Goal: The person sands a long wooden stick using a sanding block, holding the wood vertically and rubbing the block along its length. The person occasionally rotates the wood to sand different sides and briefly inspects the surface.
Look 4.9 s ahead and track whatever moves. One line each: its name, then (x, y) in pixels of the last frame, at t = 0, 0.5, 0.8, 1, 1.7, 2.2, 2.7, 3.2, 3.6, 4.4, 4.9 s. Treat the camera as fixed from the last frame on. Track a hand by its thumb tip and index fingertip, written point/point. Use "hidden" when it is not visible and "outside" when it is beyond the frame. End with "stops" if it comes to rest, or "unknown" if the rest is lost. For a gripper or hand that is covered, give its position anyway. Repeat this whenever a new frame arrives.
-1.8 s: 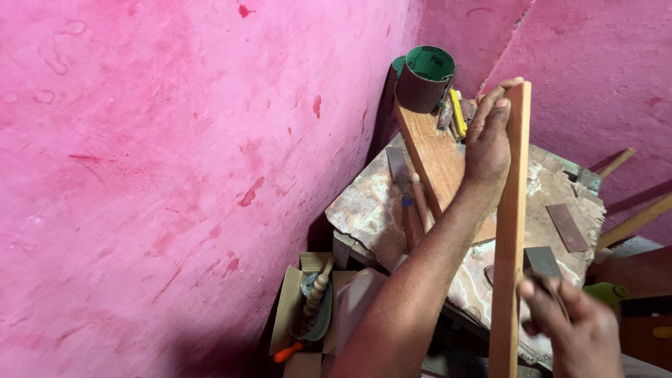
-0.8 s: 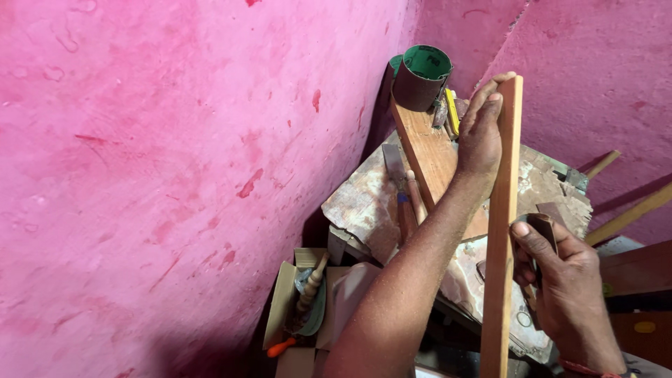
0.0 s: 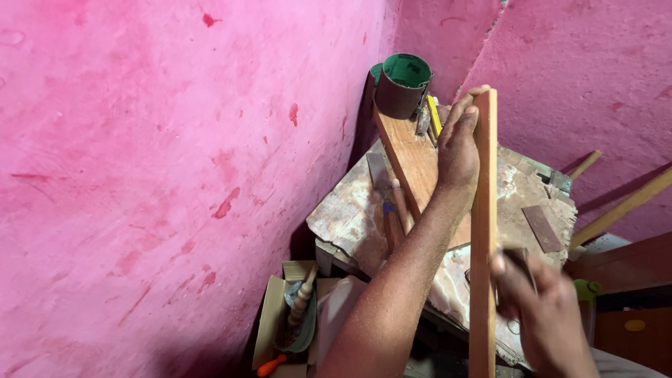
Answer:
long wooden stick: (483, 247) (487, 244) (483, 242) (494, 243) (500, 243) (491, 250) (494, 247) (495, 244) (480, 257) (498, 256) (492, 243)
sanding block: (517, 275) (517, 204) (516, 281) (524, 275) (522, 295) (529, 191) (534, 180) (565, 174) (574, 223) (571, 220) (558, 202)
left hand: (473, 108)/(487, 93) (477, 108)/(491, 91) (473, 107)/(487, 89) (486, 102)/(500, 82) (492, 108)/(505, 88) (483, 113)/(498, 94) (488, 117)/(502, 98) (498, 119)/(499, 105) (502, 120)/(489, 116) (528, 140)/(528, 154) (481, 124)/(514, 146)
right hand: (498, 268)/(496, 275) (499, 193)/(499, 203) (496, 270)/(493, 271) (500, 266)/(502, 265) (505, 284)/(502, 283) (509, 182)/(515, 186) (513, 173)/(523, 186) (556, 152)/(557, 168) (575, 203)/(552, 209) (566, 200)/(551, 206) (544, 185)/(538, 190)

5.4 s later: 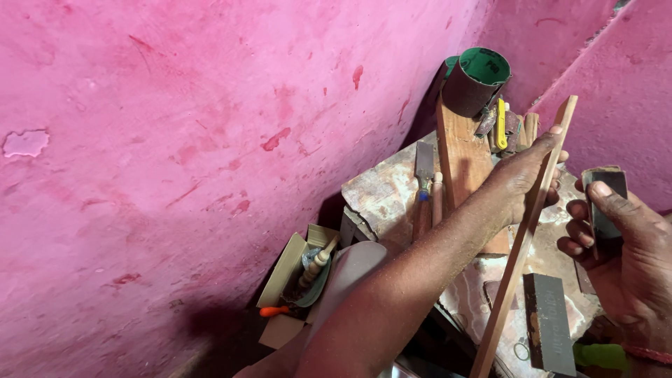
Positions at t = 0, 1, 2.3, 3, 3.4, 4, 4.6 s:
long wooden stick: (519, 252) (515, 234) (529, 258) (510, 237) (507, 238) (514, 216) (555, 184)
sanding block: (607, 207) (612, 182) (621, 247) (640, 272) (565, 269) (573, 290) outside
left hand: (558, 129)/(567, 161) (554, 104)/(581, 140) (578, 181)/(571, 207) (519, 122)/(529, 154) (485, 121)/(503, 147) (469, 100)/(490, 121) (528, 117)/(533, 138)
right hand: (599, 189)/(583, 187) (605, 164)/(593, 167) (619, 229)/(610, 232) (660, 244)/(615, 263) (532, 274)/(536, 270) (521, 307)/(542, 280) (624, 274)/(636, 268)

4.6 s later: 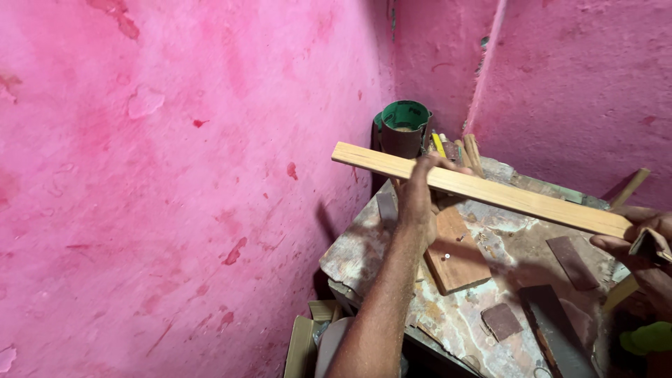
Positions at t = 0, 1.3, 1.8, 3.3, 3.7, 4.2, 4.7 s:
long wooden stick: (491, 193) (540, 183) (540, 202) (543, 192) (534, 193) (527, 202) (519, 193)
sanding block: (651, 247) outside outside hidden outside (646, 237) (643, 235)
left hand: (434, 154)/(450, 166) (471, 171)/(474, 165) (507, 190)/(505, 180) (410, 149)/(417, 155) (468, 171)/(465, 167) (521, 206)/(516, 191) (501, 186)/(498, 179)
right hand: (594, 250)/(604, 239) outside/(668, 207) outside outside outside (665, 218)/(630, 211) (664, 219)/(638, 215)

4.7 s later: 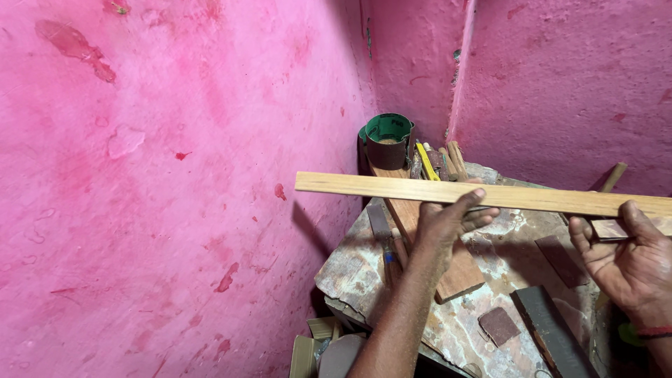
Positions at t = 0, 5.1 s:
left hand: (479, 192)/(477, 185) (403, 174)/(395, 160)

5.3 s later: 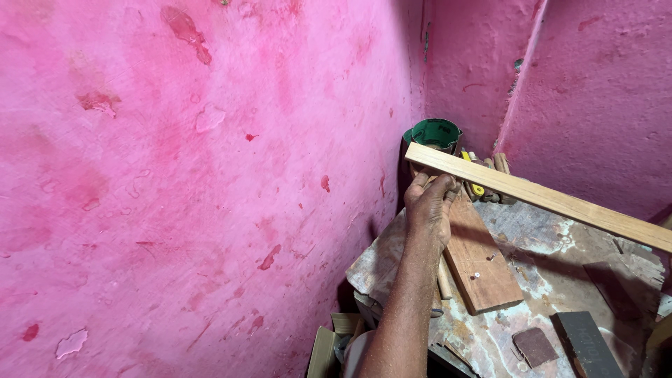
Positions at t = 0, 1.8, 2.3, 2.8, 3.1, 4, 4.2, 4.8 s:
long wooden stick: (546, 198) (543, 198) (545, 203) (538, 208) (544, 211) (548, 209) (545, 207) (536, 225)
sanding block: hidden hidden hidden hidden outside hidden hidden (653, 257)
left hand: (452, 177)/(444, 163) (450, 183)/(436, 165) (440, 170)/(437, 170) (514, 196)/(517, 194) (519, 209)/(527, 198) (502, 202)/(502, 187) (503, 204)/(502, 184) (549, 229)/(549, 226)

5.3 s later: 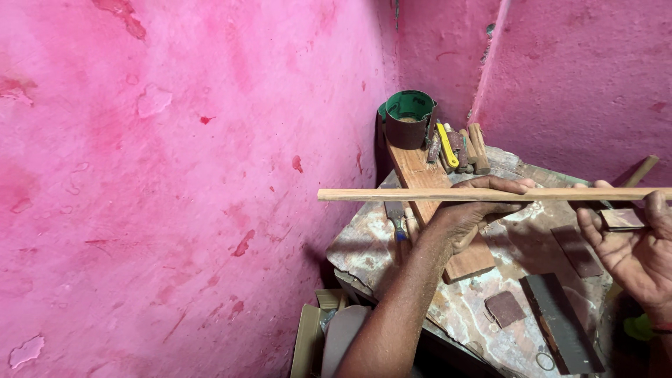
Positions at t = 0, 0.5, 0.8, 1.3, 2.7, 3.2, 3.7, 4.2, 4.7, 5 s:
long wooden stick: (514, 194) (540, 216) (541, 266) (518, 236) (481, 201) (519, 184) (579, 208) (583, 211) (563, 215) (562, 205)
sanding block: (626, 218) (638, 223) (649, 220) (635, 217) (560, 239) (558, 238) (636, 222) (646, 218) (616, 223) (607, 223)
left hand: (516, 199)/(518, 192) (515, 188)/(542, 203) (562, 240)/(571, 242) (535, 201)/(545, 208) (472, 157)/(489, 186) (503, 174)/(520, 204) (558, 211)/(566, 239) (568, 218)/(564, 240) (558, 205)/(553, 237) (557, 199)/(559, 224)
right hand: (661, 191)/(610, 186) (655, 199)/(618, 190) (635, 203)/(607, 200) (620, 201)/(584, 204) (530, 234)/(517, 245) (516, 245)/(522, 246) (590, 217)/(588, 227) (596, 218)/(596, 217) (582, 216)/(573, 223) (573, 216)/(566, 223)

